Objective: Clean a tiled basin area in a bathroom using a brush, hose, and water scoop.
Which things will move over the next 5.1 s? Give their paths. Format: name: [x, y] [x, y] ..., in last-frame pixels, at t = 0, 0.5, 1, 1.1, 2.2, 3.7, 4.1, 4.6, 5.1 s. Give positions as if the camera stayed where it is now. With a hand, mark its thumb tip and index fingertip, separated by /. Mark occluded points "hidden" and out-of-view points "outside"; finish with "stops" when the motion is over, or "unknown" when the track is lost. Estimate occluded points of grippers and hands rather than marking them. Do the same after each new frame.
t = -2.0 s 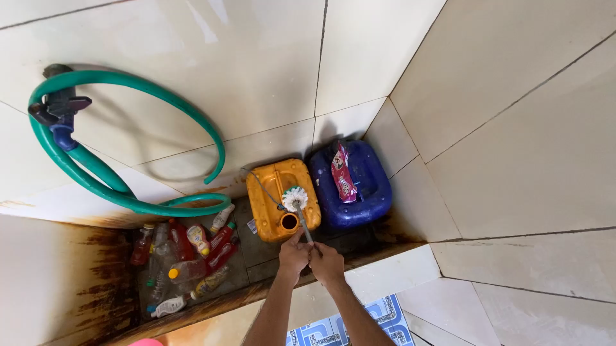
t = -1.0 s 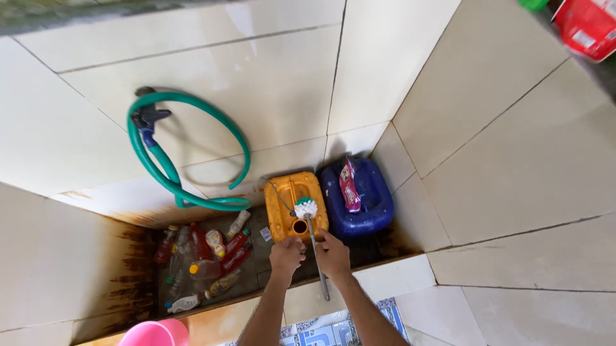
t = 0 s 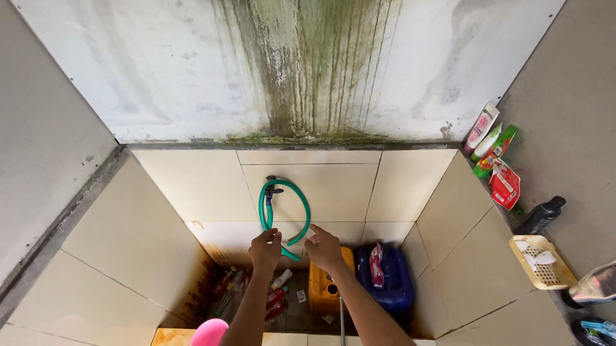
green hose: [265, 217] [265, 217] [259, 198] [259, 199] [267, 225] [291, 255] [274, 250] [262, 254] [272, 266]
left hand: [278, 233]/[276, 230] [264, 216]/[262, 211] [272, 220]/[263, 200] [273, 220]/[264, 199] [271, 214]/[267, 209] [323, 198]/[331, 211] [320, 211]/[314, 216] [290, 242]/[291, 247] [315, 200]/[321, 211]
right hand: [306, 240]/[310, 225] [282, 219]/[290, 210] [274, 212]/[282, 192] [276, 213]/[280, 194] [298, 249]/[309, 235] [317, 227]/[312, 227] [330, 228]/[310, 227] [351, 207]/[346, 206] [304, 232]/[299, 235]

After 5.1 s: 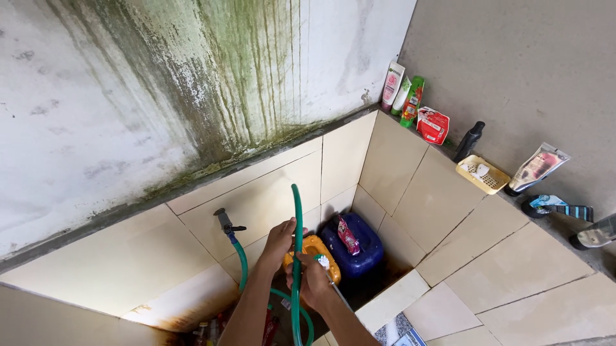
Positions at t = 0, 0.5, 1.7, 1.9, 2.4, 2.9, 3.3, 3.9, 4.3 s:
green hose: [295, 312] [300, 303] [292, 301] [290, 300] [297, 310] [324, 303] [340, 287] [350, 279] [362, 285]
left hand: [294, 217]/[303, 225] [288, 241]/[293, 243] [268, 241]/[275, 242] [265, 245]/[270, 242] [286, 237]/[289, 234] [326, 215]/[328, 210] [351, 195]/[353, 193] [373, 183]/[374, 182] [395, 194]/[397, 193]
right hand: [298, 254]/[294, 261] [292, 207]/[282, 212] [247, 209]/[253, 220] [248, 209]/[255, 221] [279, 197]/[281, 207] [324, 176]/[320, 185] [352, 161]/[348, 167] [378, 155]/[374, 160] [403, 167]/[399, 170]

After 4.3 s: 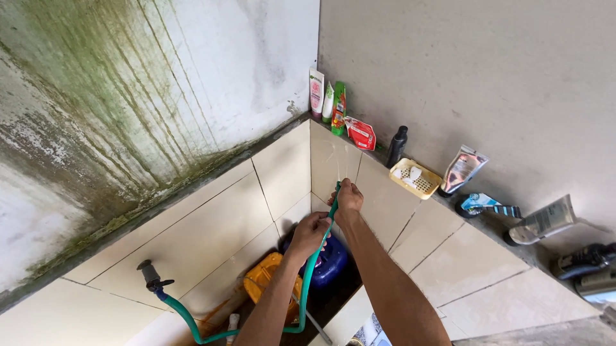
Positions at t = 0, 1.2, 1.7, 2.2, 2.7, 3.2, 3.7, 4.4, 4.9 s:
green hose: [301, 323] outside outside outside outside outside outside outside outside
left hand: [328, 220]/[332, 216] [324, 252]/[328, 248] [296, 248]/[299, 246] [273, 262]/[277, 261] [253, 281]/[258, 278] [219, 311]/[224, 303] [205, 322]/[211, 314] [258, 282]/[264, 279] [295, 245]/[300, 245]
right hand: [341, 183]/[337, 187] [332, 210]/[327, 216] [294, 208]/[291, 215] [267, 224]/[266, 230] [243, 241]/[241, 248] [209, 262]/[208, 269] [194, 273]/[193, 280] [248, 243]/[247, 249] [288, 208]/[287, 215]

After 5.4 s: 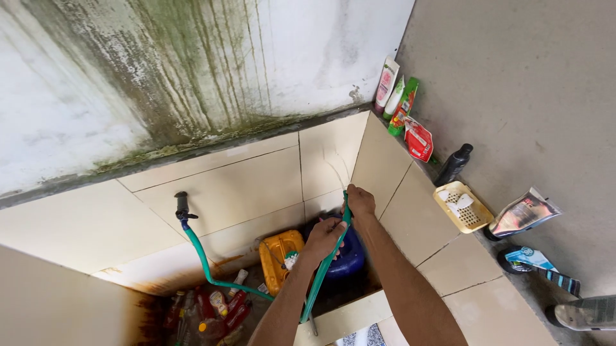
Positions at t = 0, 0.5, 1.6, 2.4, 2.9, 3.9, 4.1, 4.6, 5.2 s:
green hose: [305, 315] [315, 310] [253, 345] outside outside outside outside outside outside
left hand: [344, 224]/[347, 226] [348, 227]/[351, 230] [262, 246]/[271, 247] [195, 264]/[206, 263] [150, 273]/[164, 268] [127, 270]/[142, 266] [148, 261]/[161, 257] [203, 255]/[215, 253] [260, 276]/[267, 278]
right hand: [346, 190]/[343, 197] [351, 195]/[347, 202] [264, 208]/[263, 215] [202, 219]/[203, 226] [148, 226]/[148, 237] [127, 224]/[127, 234] [151, 212]/[150, 222] [214, 208]/[212, 216] [266, 231]/[262, 236]

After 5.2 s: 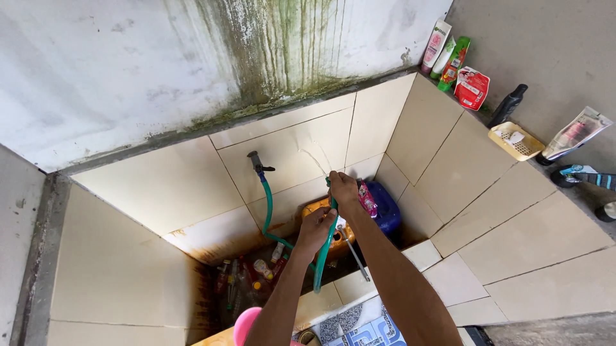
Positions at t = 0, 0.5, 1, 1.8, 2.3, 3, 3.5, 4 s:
green hose: [317, 285] [314, 254] [352, 293] [361, 306] [355, 298] [360, 293] [361, 299] [350, 307]
left hand: [335, 209]/[338, 214] [366, 239]/[366, 242] [438, 286]/[432, 286] outside outside outside outside outside
right hand: [331, 178]/[327, 184] [361, 202]/[357, 208] [448, 246]/[441, 251] [479, 321]/[468, 323] [443, 335]/[435, 337] outside outside outside

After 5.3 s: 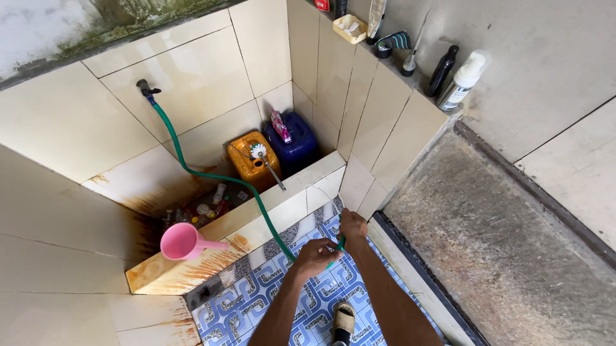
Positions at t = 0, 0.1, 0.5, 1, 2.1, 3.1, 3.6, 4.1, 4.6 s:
green hose: [256, 196] [256, 194] [264, 186] [260, 180] [240, 157] [243, 178] [250, 155] [254, 154] [259, 180]
left hand: [340, 254]/[340, 252] [347, 247]/[347, 246] [363, 216]/[361, 218] [346, 186]/[345, 189] [288, 113]/[289, 120] [255, 117]/[257, 126] [243, 111]/[244, 120] [238, 121]/[241, 134] [242, 149]/[246, 158]
right hand: [346, 211]/[339, 221] [353, 207]/[346, 217] [368, 183]/[360, 190] [347, 155]/[341, 163] [292, 97]/[290, 105] [251, 102]/[248, 109] [230, 94]/[235, 99] [222, 106]/[225, 109] [226, 137]/[226, 147]

